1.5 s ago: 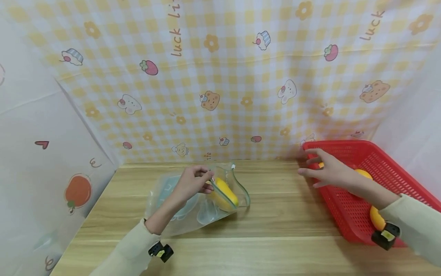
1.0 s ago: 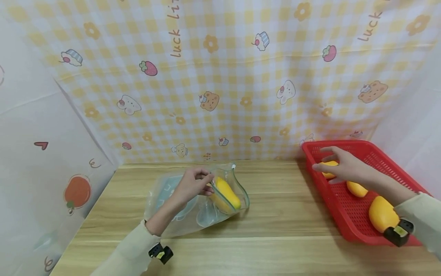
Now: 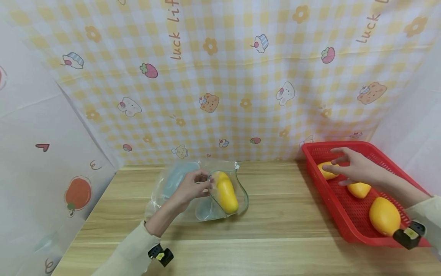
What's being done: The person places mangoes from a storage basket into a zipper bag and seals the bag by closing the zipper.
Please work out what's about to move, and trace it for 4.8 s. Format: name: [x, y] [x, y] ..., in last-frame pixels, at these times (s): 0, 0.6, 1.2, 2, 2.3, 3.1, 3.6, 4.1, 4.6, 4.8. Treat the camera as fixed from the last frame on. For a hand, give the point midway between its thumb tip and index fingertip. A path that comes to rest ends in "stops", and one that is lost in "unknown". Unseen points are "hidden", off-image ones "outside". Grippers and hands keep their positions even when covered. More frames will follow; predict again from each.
right hand: [328, 161] [330, 162] [333, 162] [333, 168] [330, 171] [324, 179] [324, 178] [322, 178] [320, 179] [318, 177]

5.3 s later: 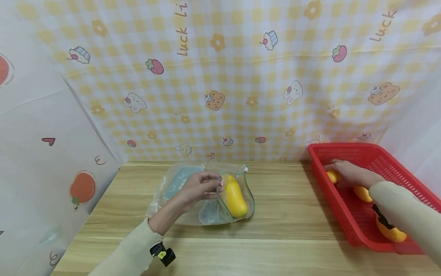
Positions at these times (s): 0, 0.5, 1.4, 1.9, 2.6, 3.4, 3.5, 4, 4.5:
yellow mango: [333, 176] [334, 176] [338, 172] [343, 168] [350, 165] [355, 163] [355, 163] [357, 161] [359, 160]
right hand: [326, 183] [327, 182] [333, 176] [337, 171] [343, 168] [352, 164] [353, 164] [355, 163] [357, 162]

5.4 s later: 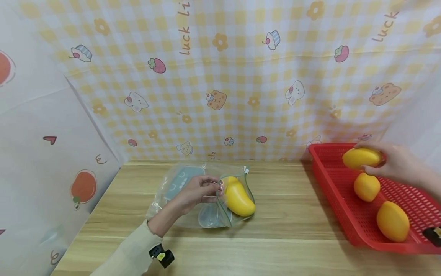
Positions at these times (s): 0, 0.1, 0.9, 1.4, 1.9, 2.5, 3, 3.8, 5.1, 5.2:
yellow mango: [361, 158] [362, 158] [362, 155] [363, 153] [363, 149] [362, 146] [360, 145] [347, 148] [314, 168] [312, 170]
right hand: [360, 159] [361, 158] [360, 154] [363, 152] [365, 148] [363, 144] [360, 143] [347, 146] [313, 166] [310, 168]

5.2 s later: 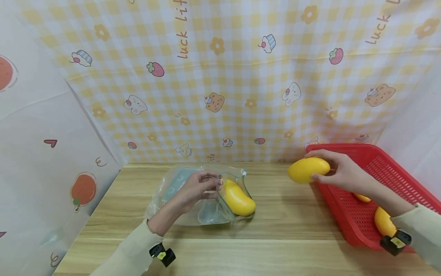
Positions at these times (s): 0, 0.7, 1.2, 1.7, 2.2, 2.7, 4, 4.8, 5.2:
yellow mango: [309, 170] [295, 177] [284, 182] [276, 184] [268, 184] [261, 185] [243, 190] [239, 201] [239, 201]
right hand: [307, 168] [294, 175] [284, 180] [275, 183] [267, 183] [260, 185] [243, 190] [252, 188] [263, 187]

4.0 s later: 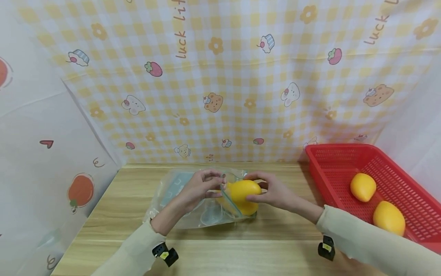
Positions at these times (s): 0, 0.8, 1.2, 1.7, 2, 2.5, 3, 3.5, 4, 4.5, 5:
yellow mango: [240, 205] [240, 205] [240, 205] [240, 205] [240, 205] [234, 186] [235, 189] [235, 189] [236, 189] [236, 189] [240, 194]
yellow mango: [242, 191] [238, 202] [238, 202] [238, 202] [238, 202] [241, 200] [239, 205] [239, 205] [240, 206] [240, 206] [239, 210]
right hand: [242, 191] [251, 188] [263, 187] [271, 193] [273, 196] [273, 197] [263, 193] [245, 185] [242, 186] [241, 186] [246, 184]

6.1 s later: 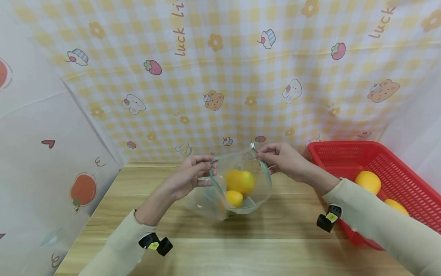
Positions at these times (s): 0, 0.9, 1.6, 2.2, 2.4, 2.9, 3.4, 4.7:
clear zipper bag with green seal: [229, 185] [215, 186] [221, 186] [224, 190] stops
yellow mango: [240, 181] [221, 180] [227, 187] stops
yellow mango: [233, 199] [209, 201] stops
left hand: [213, 164] [197, 157] [213, 163] [214, 170] [213, 170] [213, 171] stops
right hand: [255, 160] [253, 180] [261, 173] [277, 175] [283, 174] [298, 172] [313, 170] [348, 179]

